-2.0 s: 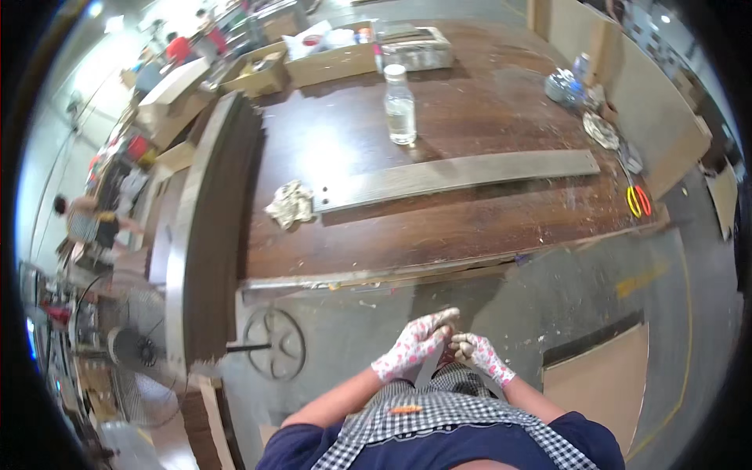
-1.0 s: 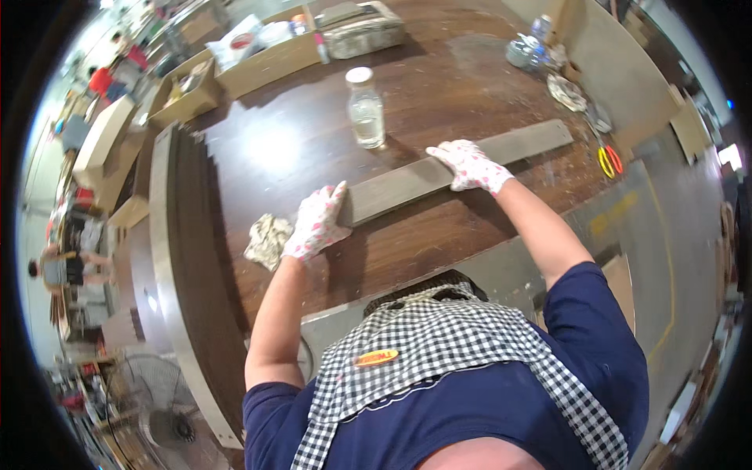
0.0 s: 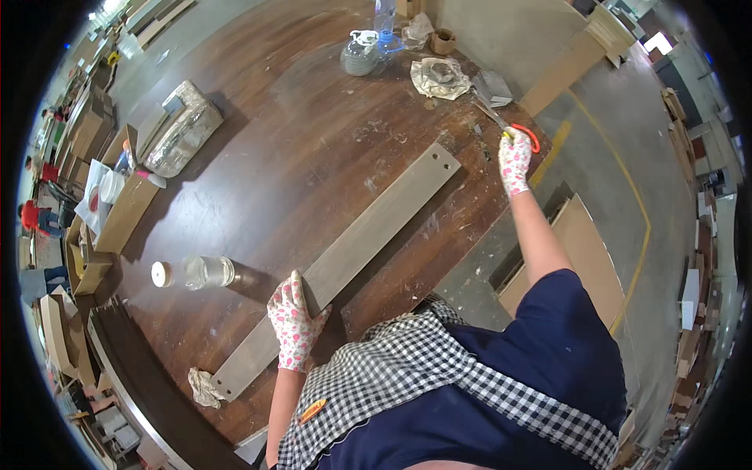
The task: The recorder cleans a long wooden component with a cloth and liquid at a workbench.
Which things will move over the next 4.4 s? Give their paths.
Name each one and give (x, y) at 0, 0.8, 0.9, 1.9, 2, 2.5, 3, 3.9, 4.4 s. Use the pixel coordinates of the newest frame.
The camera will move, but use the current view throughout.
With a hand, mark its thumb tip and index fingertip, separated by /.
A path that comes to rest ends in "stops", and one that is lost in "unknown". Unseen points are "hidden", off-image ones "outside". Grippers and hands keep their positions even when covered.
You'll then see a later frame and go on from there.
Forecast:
long grey wooden plank: (337, 266) (340, 258) (338, 258) (338, 261) (338, 261) (362, 305) (362, 305) (350, 248) (354, 245)
small metal scraper blade: (484, 148) (476, 143) (482, 144) (422, 171) (382, 217) (420, 192) (457, 169) (450, 167) (436, 188)
left hand: (326, 309)/(294, 270) (321, 308)/(292, 269) (322, 306)/(293, 267) (324, 304)/(297, 265) (325, 306)/(297, 268) (403, 429)/(105, 79) unknown
right hand: (504, 139)/(506, 131) (476, 153)/(482, 148) (476, 154)/(481, 146) (420, 176)/(427, 182) (386, 214)/(397, 225) (419, 205)/(416, 189) (463, 184)/(458, 172) (455, 183)/(451, 164) (440, 202)/(439, 184)

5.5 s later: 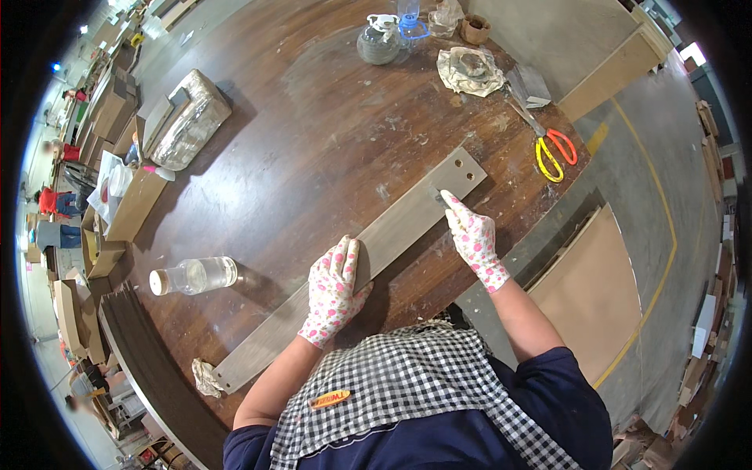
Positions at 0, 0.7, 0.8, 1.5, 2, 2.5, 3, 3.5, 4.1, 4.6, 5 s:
long grey wooden plank: (360, 257) (359, 255) (360, 254) (360, 256) (360, 258) (356, 263) (337, 280) (324, 290) (296, 319) (296, 318) (292, 323)
small metal scraper blade: (444, 200) (447, 194) (453, 190) (441, 207) (438, 201) (457, 191) (366, 265) (367, 252) (354, 275) (294, 321) (280, 331)
left hand: (365, 287)/(354, 241) (365, 287)/(354, 241) (364, 287)/(353, 240) (365, 287)/(355, 240) (367, 286)/(354, 240) (372, 283)/(357, 238) (320, 327)/(282, 293) (290, 354)/(250, 326) (260, 372)/(231, 342) (258, 373)/(221, 352) (248, 367)/(222, 349)
right hand: (447, 210)/(445, 189) (453, 212)/(450, 190) (455, 208)/(452, 188) (446, 220)/(442, 198) (444, 214)/(441, 192) (456, 204)/(456, 180) (379, 277)/(364, 257) (368, 263)/(367, 252) (349, 291)/(347, 271) (304, 331)/(298, 311) (287, 342)/(279, 324)

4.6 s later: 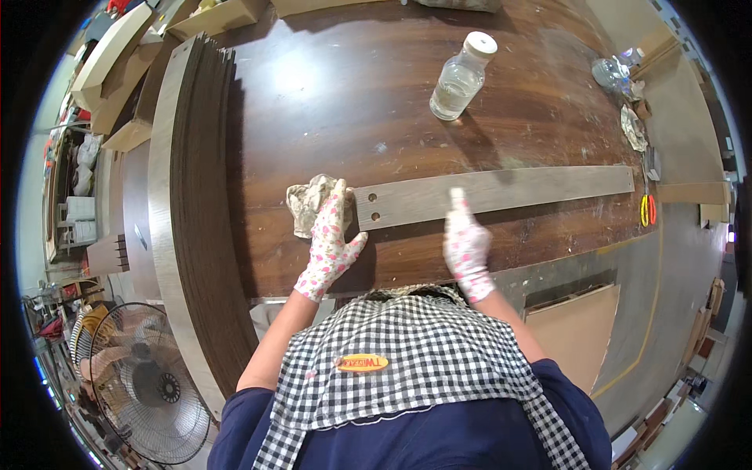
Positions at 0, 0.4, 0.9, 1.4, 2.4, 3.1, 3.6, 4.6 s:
small metal scraper blade: (455, 197) (440, 198) (408, 200) (453, 216) (519, 123) (563, 190) (557, 199) (581, 187)
left hand: (360, 235)/(339, 184) (346, 224)/(338, 184) (343, 218)/(325, 180) (424, 217)/(419, 160) (417, 224)/(424, 167) (423, 232)/(431, 207) (423, 234)/(443, 188) (415, 227)/(425, 173)
right hand: (462, 212)/(466, 191) (442, 213)/(443, 191) (401, 223)/(394, 196) (456, 229)/(459, 208) (532, 137)/(530, 138) (564, 205)/(556, 202) (562, 207)/(555, 203) (581, 196)/(581, 184)

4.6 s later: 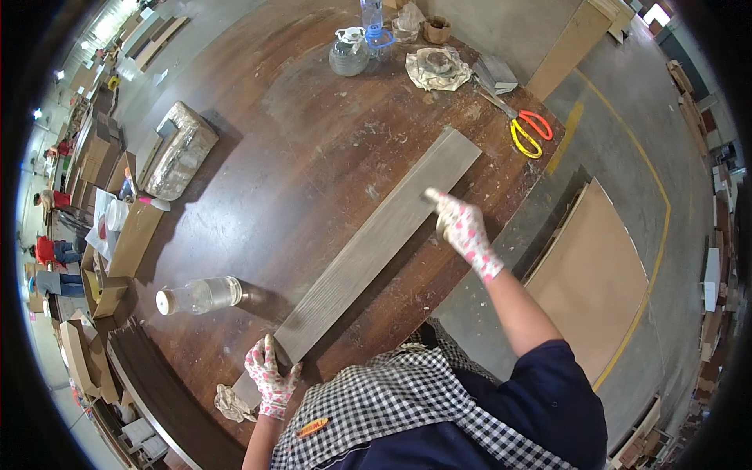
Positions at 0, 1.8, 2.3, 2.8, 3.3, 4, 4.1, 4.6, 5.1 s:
long grey wooden plank: (358, 261) (340, 281) (317, 310) (305, 324) (295, 336) stops
small metal scraper blade: (430, 200) (407, 201) (355, 270) (281, 362) (290, 342) (257, 390) (277, 366) (275, 375) (260, 393)
left hand: (299, 367)/(268, 336) (307, 360)/(275, 330) (290, 383)/(253, 358) (283, 385)/(243, 369) (283, 387)/(234, 368) stops
right hand: (436, 210)/(429, 195) (414, 211)/(415, 195) (359, 278)/(356, 258) (309, 348)/(301, 327) (301, 350)/(291, 330) (282, 389)/(259, 379) (297, 372)/(280, 354) (292, 374)/(274, 362) (286, 386)/(267, 376)

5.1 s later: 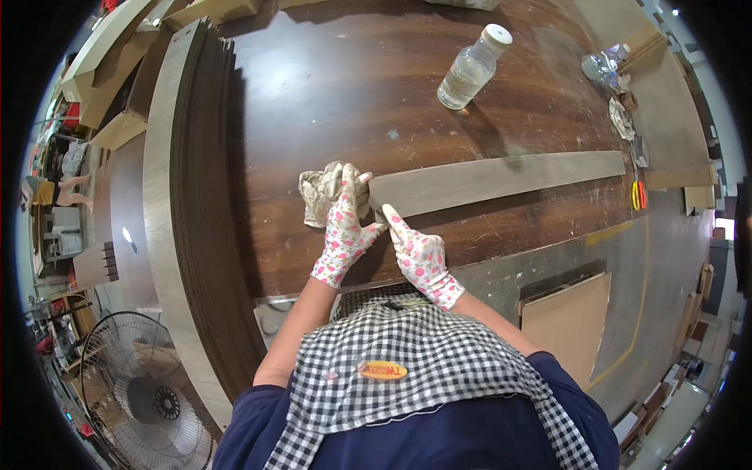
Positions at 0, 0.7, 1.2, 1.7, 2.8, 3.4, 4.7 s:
small metal scraper blade: (380, 211) (495, 175) (540, 173) (618, 162) (419, 195) (423, 129) (423, 129)
crumpled off-white cloth: (325, 194) (325, 194) (325, 194) (325, 194) (325, 194) (381, 191) (566, 81)
left hand: (386, 222)/(349, 166) (367, 232)/(338, 173) (351, 233)/(325, 180) (332, 243)/(310, 190) (376, 228)/(353, 175) (374, 202)/(348, 147) (462, 114)/(450, 74)
right hand: (406, 225)/(403, 199) (501, 183)/(488, 209) (545, 182)/(546, 186) (615, 173)/(622, 163) (425, 208)/(421, 186) (388, 178)/(388, 142) (562, 72)/(557, 62)

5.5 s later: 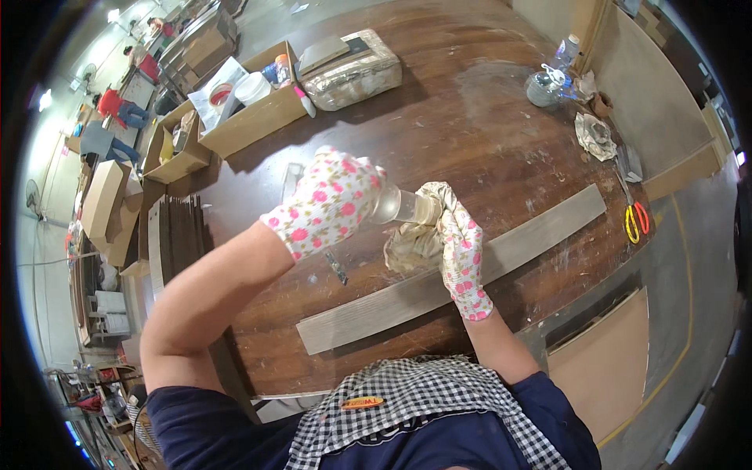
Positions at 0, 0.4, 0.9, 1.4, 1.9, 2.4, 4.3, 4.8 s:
long grey wooden plank: (482, 264) (482, 264) (482, 264) (462, 272) (463, 269) (463, 272) (464, 268) (477, 262)
crumpled off-white cloth: (418, 235) (417, 214) (418, 272) (353, 326) (374, 319) (344, 328) (520, 247) (588, 218)
clear bottle with white cap: (370, 200) (370, 203) (310, 201) stops
left hand: (358, 205)/(366, 187) (357, 217)/(364, 184) (331, 246)/(289, 198) (340, 345)/(300, 306) (339, 344)/(296, 306) (342, 343)/(299, 303) (400, 325)/(396, 276) (393, 327)/(394, 277)
right hand: (444, 210)/(438, 188) (440, 194)/(435, 172) (448, 252)/(440, 229) (351, 337)/(342, 332) (367, 326)/(362, 325) (346, 336)/(338, 335) (526, 227)/(528, 230) (576, 204)/(576, 211)

